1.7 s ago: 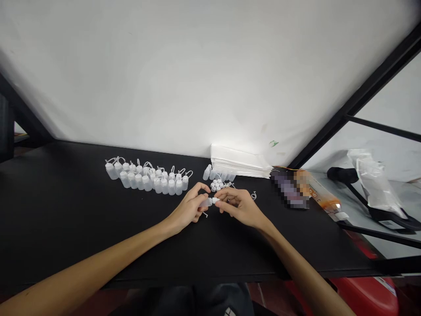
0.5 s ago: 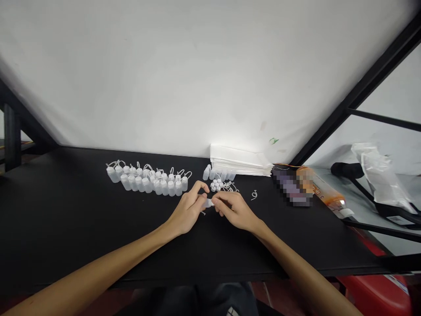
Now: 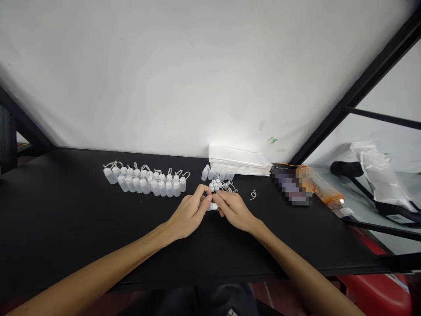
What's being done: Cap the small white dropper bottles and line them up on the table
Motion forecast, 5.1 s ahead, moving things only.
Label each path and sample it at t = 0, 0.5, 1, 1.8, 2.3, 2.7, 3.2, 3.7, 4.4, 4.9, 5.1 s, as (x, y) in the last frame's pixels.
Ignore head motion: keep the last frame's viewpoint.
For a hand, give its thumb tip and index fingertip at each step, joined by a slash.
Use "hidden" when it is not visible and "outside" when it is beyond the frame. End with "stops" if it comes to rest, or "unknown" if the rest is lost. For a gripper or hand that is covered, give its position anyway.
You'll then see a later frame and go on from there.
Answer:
small white dropper bottle: (211, 206) (207, 202) (207, 199) (212, 196) (213, 196) (206, 185) (203, 186) (207, 191) (202, 194) (205, 199) (205, 199)
left hand: (211, 195)/(210, 199) (210, 198)/(211, 194) (210, 203)/(213, 196) (210, 200)/(219, 195) (212, 199)/(218, 199) (210, 188)/(214, 187) (207, 187)/(209, 189) (212, 194)/(214, 192) (208, 194)/(208, 195) (210, 197)/(208, 202) (211, 197)/(208, 202)
right hand: (215, 195)/(220, 210) (213, 199)/(214, 208) (215, 197)/(212, 200) (219, 192)/(219, 203) (217, 194)/(223, 207) (229, 184)/(222, 197) (219, 189)/(212, 190) (219, 193)/(215, 192) stops

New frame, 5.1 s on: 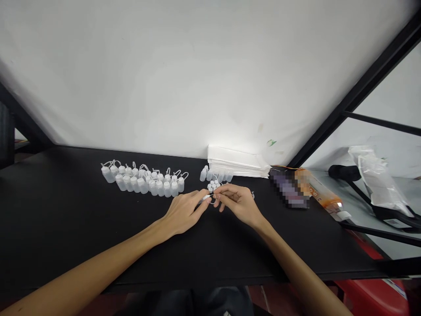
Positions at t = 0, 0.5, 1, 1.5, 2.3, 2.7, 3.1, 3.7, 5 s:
small white dropper bottle: (203, 200) (203, 200) (203, 200) (204, 201) (206, 203) (206, 204) (205, 197) (128, 185) (111, 181)
left hand: (209, 199)/(206, 203) (209, 199)/(206, 203) (209, 199)/(207, 202) (209, 200)/(206, 203) (209, 203)/(208, 205) (208, 204)/(207, 208) (209, 197)/(208, 204) (148, 191)/(154, 180) (119, 189)/(112, 181)
right hand: (216, 195)/(213, 194) (216, 196)/(212, 195) (216, 195)/(213, 195) (215, 195)/(212, 195) (213, 200)/(213, 198) (211, 201)/(214, 202) (221, 191)/(216, 189) (228, 185)/(227, 185) (229, 188)/(226, 191)

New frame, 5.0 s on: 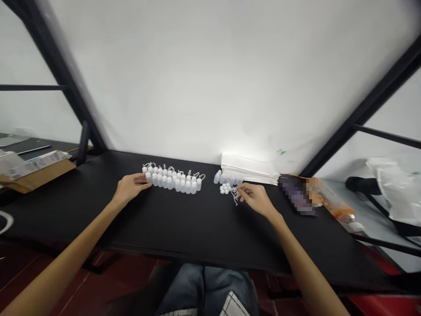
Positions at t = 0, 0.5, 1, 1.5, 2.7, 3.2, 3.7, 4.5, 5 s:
small white dropper bottle: (239, 180) (239, 180) (244, 180) (245, 177) (221, 200) (221, 199) (221, 196) stops
thin white cap tether: hidden hidden hidden hidden (235, 192) (236, 188) (229, 201) (229, 199) (225, 195)
left hand: (154, 184)/(149, 178) (165, 183)/(158, 195) (232, 211)/(226, 217) (227, 196)/(224, 204) (223, 202)/(222, 206) (223, 201)/(223, 205) (222, 198)/(223, 202) (220, 194)/(222, 190) (219, 192)/(223, 190)
right hand: (239, 190)/(236, 193) (251, 184)/(247, 179) (244, 179)/(241, 175) (248, 177)/(249, 176) (240, 192)/(239, 193) (241, 189)/(239, 189) (226, 193)/(226, 194) (225, 192)/(221, 191) (224, 197)/(220, 195)

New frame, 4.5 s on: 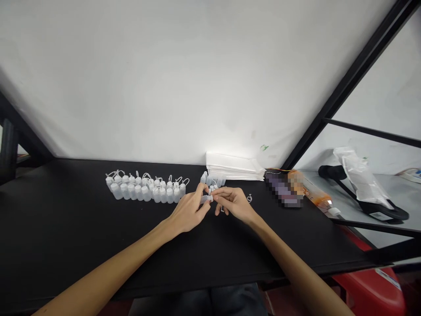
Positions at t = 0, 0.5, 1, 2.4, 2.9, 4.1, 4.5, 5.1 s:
thin white cap tether: (218, 205) (213, 200) (215, 197) (225, 198) (221, 212) (216, 199) (217, 198) (218, 193)
left hand: (208, 200)/(210, 194) (206, 198)/(211, 195) (208, 198)/(211, 189) (210, 197)/(218, 189) (210, 199)/(218, 195) (211, 199)/(219, 195) (209, 200)/(221, 198) (212, 197)/(215, 189)

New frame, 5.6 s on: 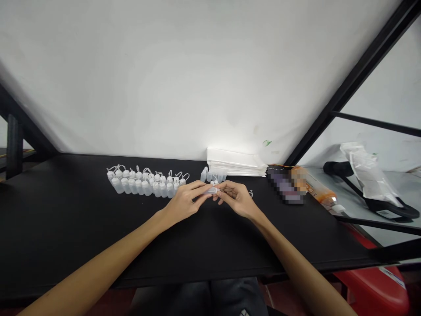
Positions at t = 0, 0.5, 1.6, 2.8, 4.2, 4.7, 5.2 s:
small white dropper bottle: (211, 190) (212, 191) (211, 192) (206, 200) stops
thin white cap tether: (218, 190) (217, 190) (219, 191) (213, 193) (205, 184) stops
white needle-tip bottle cap: hidden hidden hidden (218, 190) (217, 187) (209, 196) (209, 199)
left hand: (208, 194)/(216, 187) (207, 194)/(216, 189) (209, 194)/(217, 189) (219, 199)/(206, 209) (209, 186)/(202, 201) stops
right hand: (216, 193)/(212, 191) (218, 193)/(216, 191) (216, 194)/(215, 190) (222, 188)/(217, 187) (220, 185)/(220, 187) (211, 196)/(214, 196) (208, 203)/(205, 199)

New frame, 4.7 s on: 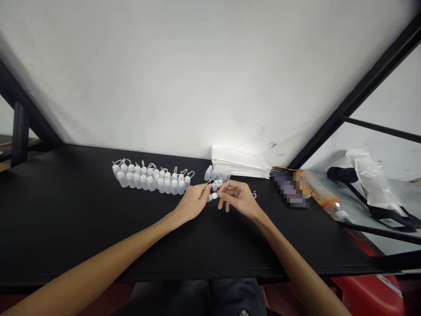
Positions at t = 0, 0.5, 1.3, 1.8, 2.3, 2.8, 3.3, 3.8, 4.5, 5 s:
thin white cap tether: (209, 183) (210, 185) (209, 190) (211, 187) (211, 189) (212, 192) (215, 194) (213, 194) stops
white needle-tip bottle cap: (214, 196) (214, 198) (216, 195) (221, 190) (219, 195) (222, 196) (221, 198) (219, 198) stops
right hand: (217, 195)/(220, 195) (214, 202)/(210, 198) (217, 202)/(212, 193) (220, 195)/(216, 188) (220, 194)/(219, 199) (223, 188)/(216, 191) (218, 192)/(222, 205) (223, 199)/(219, 199) (218, 196)/(219, 204) (217, 198)/(217, 201)

